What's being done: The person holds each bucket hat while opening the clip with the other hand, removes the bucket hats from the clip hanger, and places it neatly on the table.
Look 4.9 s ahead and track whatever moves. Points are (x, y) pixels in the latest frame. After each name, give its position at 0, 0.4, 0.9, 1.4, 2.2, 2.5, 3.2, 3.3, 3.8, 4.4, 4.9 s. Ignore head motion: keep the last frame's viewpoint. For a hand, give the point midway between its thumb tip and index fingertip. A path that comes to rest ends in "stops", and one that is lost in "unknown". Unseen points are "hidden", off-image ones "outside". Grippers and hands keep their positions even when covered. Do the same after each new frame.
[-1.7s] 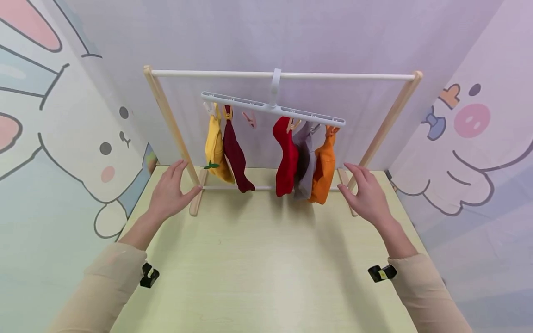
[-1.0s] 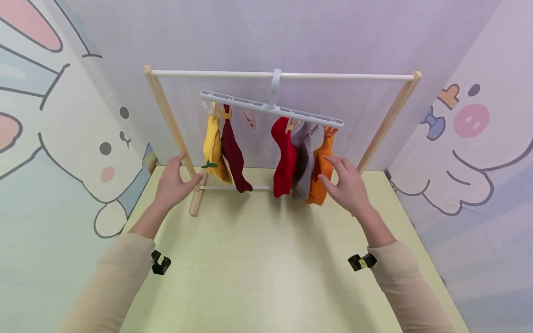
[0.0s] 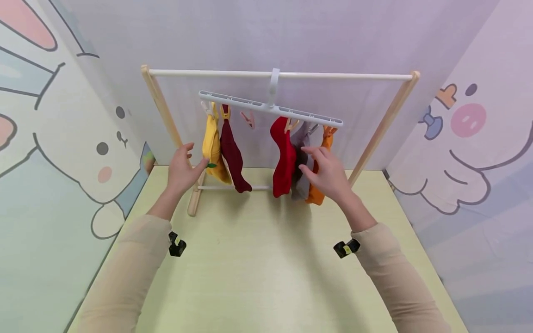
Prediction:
yellow bucket hat: (213, 151) (213, 151) (214, 151) (214, 152) (211, 162) (211, 166) (214, 176) (214, 178) (217, 183) (222, 191) (226, 195)
left hand: (197, 151) (200, 149) (206, 147) (207, 149) (206, 160) (204, 165) (208, 178) (208, 180) (213, 191) (219, 202) (223, 206)
right hand: (303, 158) (295, 157) (286, 158) (280, 160) (272, 158) (268, 156) (252, 158) (250, 159) (239, 161) (228, 165) (224, 162)

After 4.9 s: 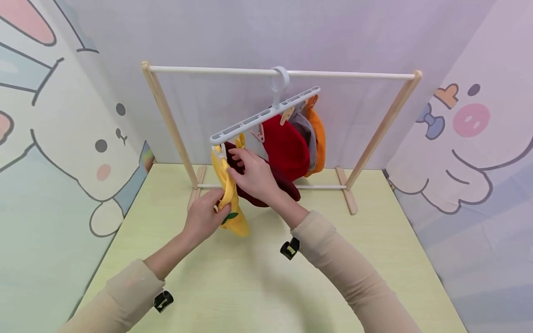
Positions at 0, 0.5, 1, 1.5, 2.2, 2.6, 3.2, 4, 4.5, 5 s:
yellow bucket hat: (229, 193) (232, 196) (233, 198) (232, 198) (229, 194) (227, 193) (226, 193) (230, 220) (222, 221) (214, 225)
left hand: (226, 205) (231, 206) (232, 207) (231, 208) (229, 206) (226, 208) (224, 209) (218, 218) (214, 216) (206, 216)

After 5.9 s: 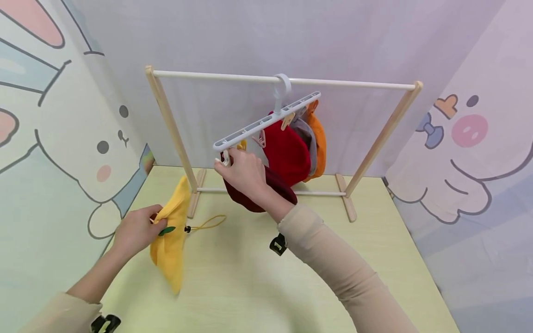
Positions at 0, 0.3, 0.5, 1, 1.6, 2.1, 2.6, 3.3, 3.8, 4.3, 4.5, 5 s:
yellow bucket hat: (171, 236) (158, 236) (151, 236) (143, 231) (147, 237) (155, 226) (143, 223) (127, 233) (132, 236) stops
left hand: (161, 221) (147, 221) (138, 218) (131, 213) (145, 217) (151, 220) (151, 223) (155, 228) (163, 233) (165, 237) stops

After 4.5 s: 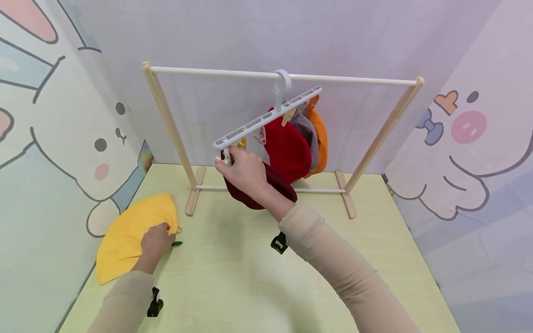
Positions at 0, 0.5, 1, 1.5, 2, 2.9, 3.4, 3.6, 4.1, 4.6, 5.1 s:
left hand: (165, 236) (165, 236) (166, 236) (166, 236) (168, 235) (190, 204) (207, 193) (211, 188) (217, 180) (223, 174) (233, 164)
right hand: (221, 161) (219, 161) (217, 157) (213, 154) (212, 150) (214, 147) (217, 148) (222, 147) (244, 145) (256, 150) (264, 150)

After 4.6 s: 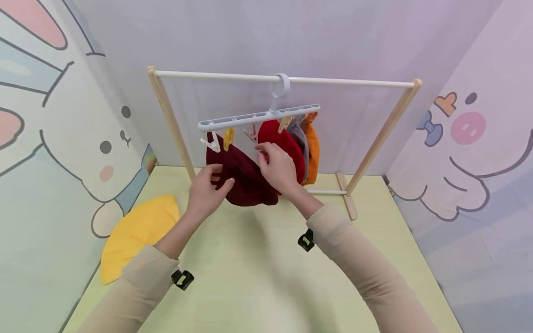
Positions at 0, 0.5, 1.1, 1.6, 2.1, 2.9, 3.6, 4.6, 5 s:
maroon bucket hat: (241, 178) (241, 178) (248, 180) (240, 175) (237, 178) (243, 189) (247, 189) (245, 190) (243, 189)
left hand: (225, 174) (234, 165) (236, 160) (228, 163) (225, 163) (233, 168) (238, 176) (238, 182) (236, 183)
right hand: (256, 151) (265, 151) (264, 151) (257, 149) (248, 145) (232, 136) (232, 134) (235, 136) (236, 138)

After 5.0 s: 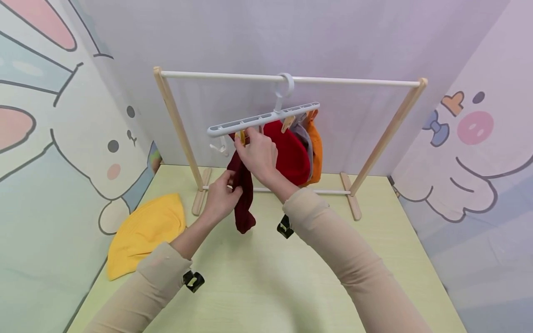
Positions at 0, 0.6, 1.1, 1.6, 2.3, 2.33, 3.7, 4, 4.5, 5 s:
maroon bucket hat: (244, 189) (242, 188) (242, 188) (238, 188) (228, 198) (228, 198) (194, 215) (198, 224) (203, 233) (212, 233)
left hand: (239, 182) (237, 183) (236, 184) (233, 184) (222, 189) (221, 189) (187, 204) (195, 207) (203, 210) (215, 211)

